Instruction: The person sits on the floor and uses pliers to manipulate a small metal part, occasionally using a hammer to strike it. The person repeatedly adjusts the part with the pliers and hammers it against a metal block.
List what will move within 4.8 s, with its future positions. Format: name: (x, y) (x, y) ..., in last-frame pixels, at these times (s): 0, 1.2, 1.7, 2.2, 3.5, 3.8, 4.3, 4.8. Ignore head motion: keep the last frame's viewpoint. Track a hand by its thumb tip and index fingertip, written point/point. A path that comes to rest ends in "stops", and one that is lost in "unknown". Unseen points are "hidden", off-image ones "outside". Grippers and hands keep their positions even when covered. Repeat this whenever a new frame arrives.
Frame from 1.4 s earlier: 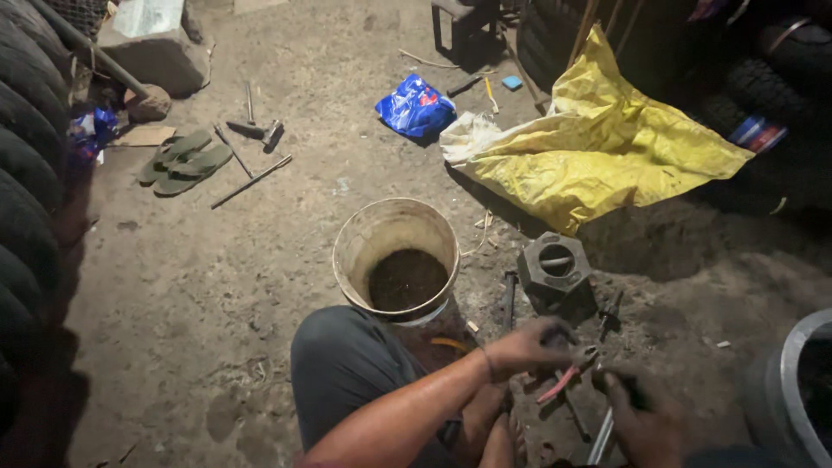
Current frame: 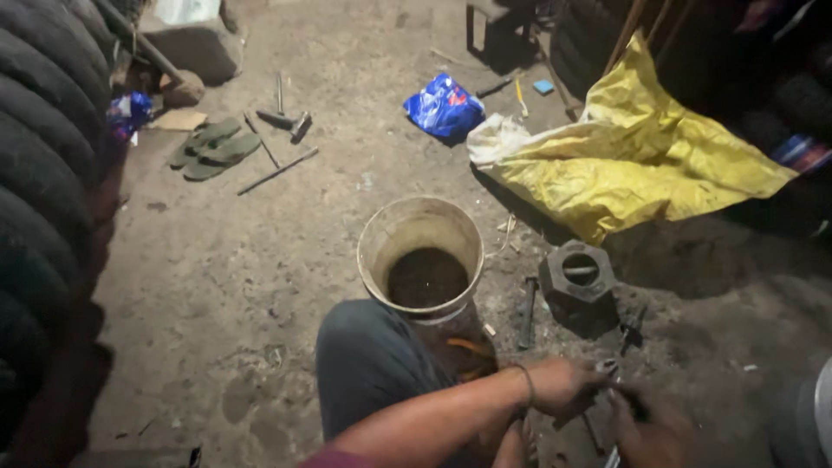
small dark motor armature: (588, 381) (575, 354) (587, 373) (557, 370) (583, 389) (548, 316) (530, 325) (573, 314)
left hand: (587, 403)/(605, 385) (576, 370)/(591, 354) (598, 388)/(596, 395) (552, 381)/(565, 374) (578, 403)/(577, 403) (567, 317)/(559, 321) (540, 314)/(543, 321) (553, 313)/(581, 296)
right hand: (611, 397)/(618, 385) (660, 397)/(660, 388) (659, 388)/(663, 378) (619, 404)/(612, 380) (599, 391)/(588, 375) (674, 365)/(680, 352) (607, 303)/(614, 293) (549, 392)/(558, 398)

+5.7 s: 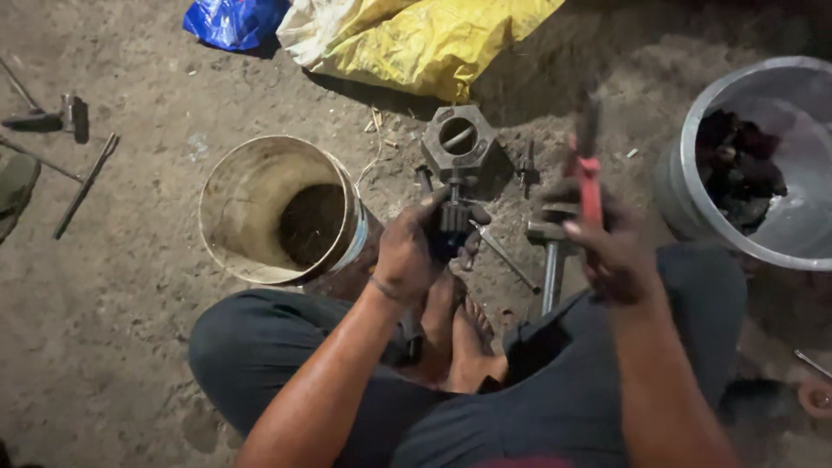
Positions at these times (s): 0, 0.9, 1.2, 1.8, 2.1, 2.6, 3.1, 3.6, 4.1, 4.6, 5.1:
red-handled pliers: (588, 175) (607, 177) (500, 225) (477, 239) (455, 245) (454, 262) (449, 286) (446, 292) (475, 280) (496, 265) (487, 269)
small dark motor armature: (454, 218) (444, 232) (430, 223) (425, 220) (394, 206) (407, 217) (389, 202) (382, 201) (431, 226) (436, 234) (431, 240)
left hand: (427, 199)/(465, 195) (426, 209)/(450, 200) (415, 198)/(429, 193) (412, 191)/(426, 201) (384, 180)/(396, 188) (408, 184)/(418, 194) (406, 187)/(407, 194) (401, 186)/(406, 203) (407, 202)/(426, 199) (413, 201)/(445, 207) (410, 197)/(434, 201)
right hand: (573, 232)/(565, 190) (584, 222)/(587, 195) (493, 259)/(499, 262) (485, 265)/(489, 243) (457, 281)/(469, 263) (452, 299)/(459, 305) (447, 324)/(453, 336) (446, 333)/(452, 342) (468, 311)/(483, 294) (489, 300)/(493, 276) (490, 307)/(495, 280)

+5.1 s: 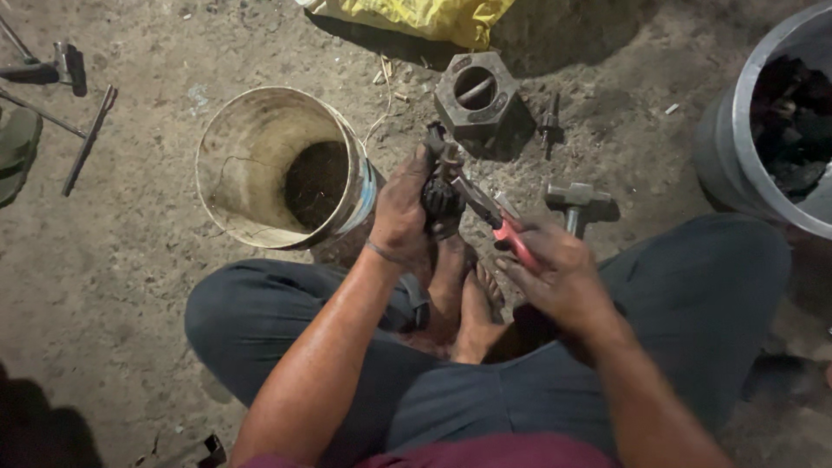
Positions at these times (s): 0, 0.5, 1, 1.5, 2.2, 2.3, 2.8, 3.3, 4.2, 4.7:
red-handled pliers: (502, 226) (516, 215) (504, 230) (505, 232) (536, 196) (522, 195) (487, 244) (495, 247) stops
small dark motor armature: (442, 194) (443, 191) (430, 164) (413, 164) (431, 164) (429, 171) (485, 201) (492, 211) (478, 201) (504, 210)
left hand: (420, 146)/(446, 150) (431, 146)/(455, 155) (415, 136)/(440, 146) (386, 122)/(415, 134) (435, 159)/(435, 150) (445, 180)/(440, 159) (501, 209)/(503, 195) (508, 230)/(500, 206) (493, 220)/(480, 197) (517, 218)/(503, 198)
right hand: (503, 266)/(510, 238) (532, 255)/(530, 223) (504, 265)/(508, 271) (503, 266)/(509, 244) (531, 221)/(544, 205) (543, 212)/(552, 187) (508, 231)/(508, 206) (539, 210)/(539, 202) (539, 209)/(543, 207) (532, 211)/(538, 208)

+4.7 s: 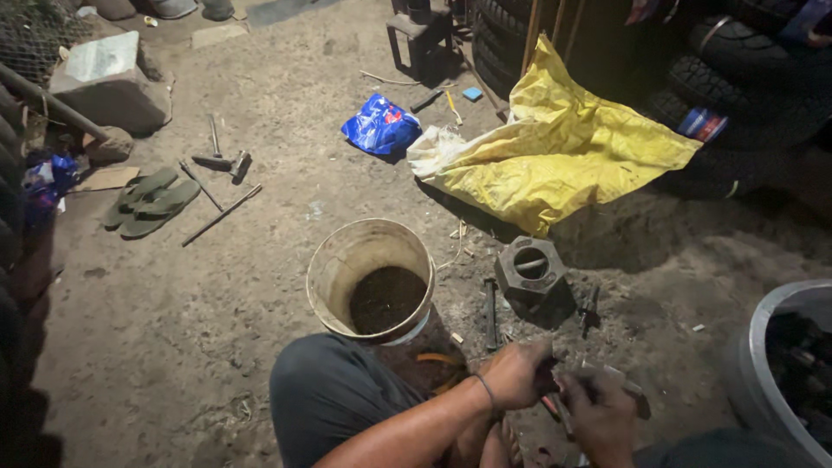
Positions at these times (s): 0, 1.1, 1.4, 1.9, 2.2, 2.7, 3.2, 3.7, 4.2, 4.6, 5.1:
small dark motor armature: (547, 371) (531, 349) (533, 351) (533, 352) (539, 359) (525, 365) (528, 365) (516, 363) (491, 323) (501, 352) (497, 335)
left hand: (558, 382)/(548, 360) (546, 348)/(541, 350) (549, 352)/(536, 340) (546, 349)/(542, 342) (525, 336)/(542, 341) (530, 338)/(531, 357) (542, 351)/(532, 355) (534, 353)/(522, 355) (503, 310)/(509, 316) (512, 323)/(512, 340) (512, 327)/(506, 330)
right hand: (572, 381)/(577, 381) (554, 382)/(553, 368) (556, 383)/(559, 371) (551, 372)/(552, 364) (554, 383)/(559, 371) (534, 393)/(536, 380) (572, 394)/(575, 383) (571, 392)/(573, 385) (557, 406)/(566, 387) (518, 391)/(517, 385) (530, 405)/(536, 392)

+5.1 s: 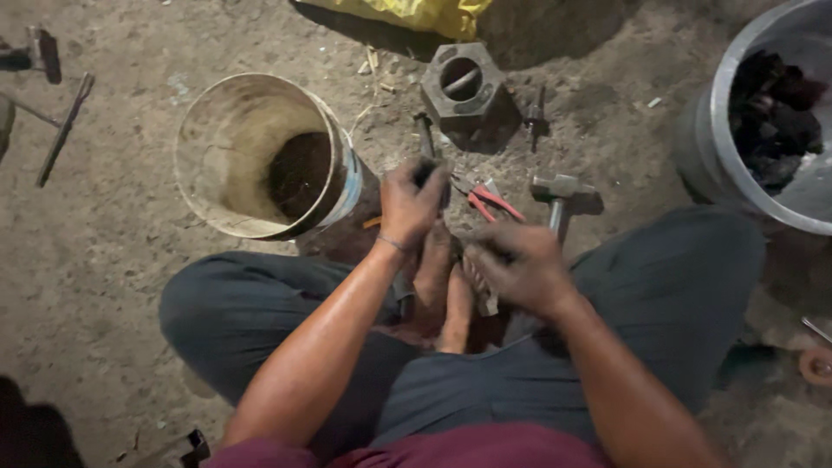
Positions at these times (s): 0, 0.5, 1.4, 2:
small dark motor armature: (432, 185) (407, 172) (453, 201) (439, 190)
left hand: (445, 170)/(440, 175) (394, 166)/(401, 155) (458, 184)/(448, 180) (439, 167)/(442, 177)
right hand: (477, 251)/(481, 235) (505, 240)/(506, 225) (504, 198)/(504, 192) (476, 236)/(477, 223)

